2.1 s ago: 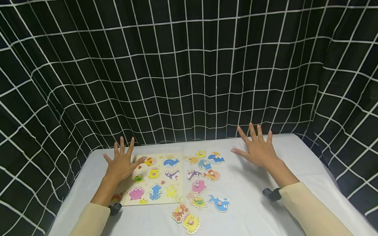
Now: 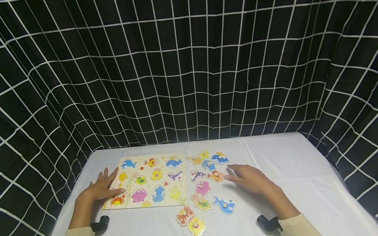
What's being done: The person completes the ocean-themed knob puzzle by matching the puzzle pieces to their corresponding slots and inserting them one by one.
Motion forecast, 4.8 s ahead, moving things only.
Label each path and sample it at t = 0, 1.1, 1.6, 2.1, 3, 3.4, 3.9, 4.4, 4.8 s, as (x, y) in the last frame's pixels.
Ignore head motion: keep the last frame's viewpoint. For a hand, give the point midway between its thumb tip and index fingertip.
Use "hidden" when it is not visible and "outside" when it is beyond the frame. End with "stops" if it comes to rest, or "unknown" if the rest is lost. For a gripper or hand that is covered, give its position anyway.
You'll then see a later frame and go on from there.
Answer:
light blue shark puzzle piece: (225, 206) (224, 206) (225, 205) (225, 204) (227, 203) (226, 202) (222, 194) (216, 191) (210, 187)
right hand: (231, 166) (231, 193) (229, 198) (229, 196) (229, 194) (229, 193) (226, 184) (222, 181) (217, 179)

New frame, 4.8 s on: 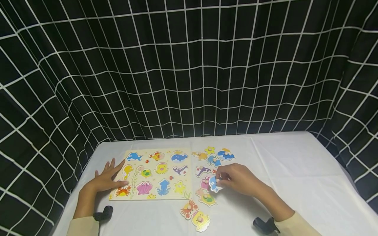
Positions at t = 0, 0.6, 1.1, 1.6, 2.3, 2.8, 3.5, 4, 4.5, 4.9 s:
light blue shark puzzle piece: (216, 184) (203, 179) (192, 172) (182, 168) (168, 167) (160, 166) (150, 162) (144, 160) (140, 158) (136, 158)
right hand: (223, 176) (211, 172) (202, 166) (192, 163) (179, 160) (172, 160) (162, 156) (157, 153) (154, 151) (151, 151)

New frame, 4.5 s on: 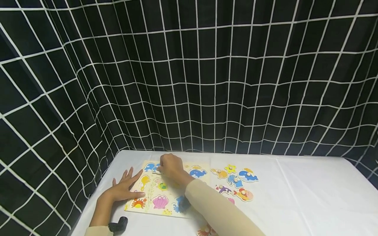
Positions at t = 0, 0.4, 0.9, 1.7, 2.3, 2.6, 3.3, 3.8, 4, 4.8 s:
light blue shark puzzle piece: (157, 169) (153, 168) stops
right hand: (171, 163) (168, 162) (163, 162) (163, 162) (174, 154) (184, 155) (211, 160) (229, 170) (231, 178) (232, 198)

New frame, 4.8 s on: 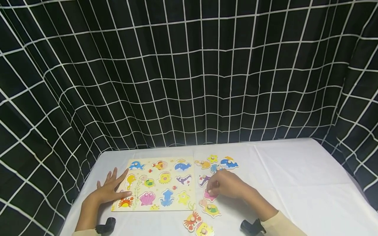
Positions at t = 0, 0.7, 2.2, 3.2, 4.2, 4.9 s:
pink clam puzzle piece: (211, 194) (211, 194) (202, 192) (177, 194) (161, 198) (152, 198)
right hand: (215, 185) (215, 186) (208, 183) (185, 183) (170, 187) (162, 187)

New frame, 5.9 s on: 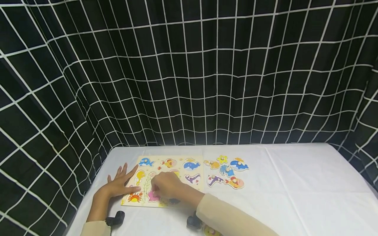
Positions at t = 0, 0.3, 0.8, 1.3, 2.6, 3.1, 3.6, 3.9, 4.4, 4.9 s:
right hand: (166, 186) (166, 187) (170, 182) (188, 180) (217, 210) (219, 222) (221, 223) (220, 222) (220, 221) (217, 215)

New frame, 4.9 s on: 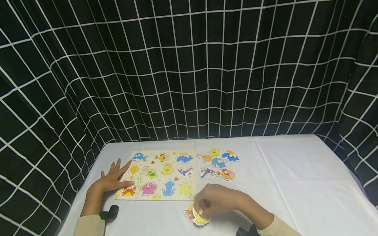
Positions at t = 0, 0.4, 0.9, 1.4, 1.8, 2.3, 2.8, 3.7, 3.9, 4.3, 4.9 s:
yellow pufferfish puzzle piece: (201, 216) (196, 204) (193, 192) (185, 181) (179, 177) (171, 173) (168, 171) stops
right hand: (209, 205) (204, 194) (201, 182) (192, 173) (187, 169) (180, 166) (176, 163) stops

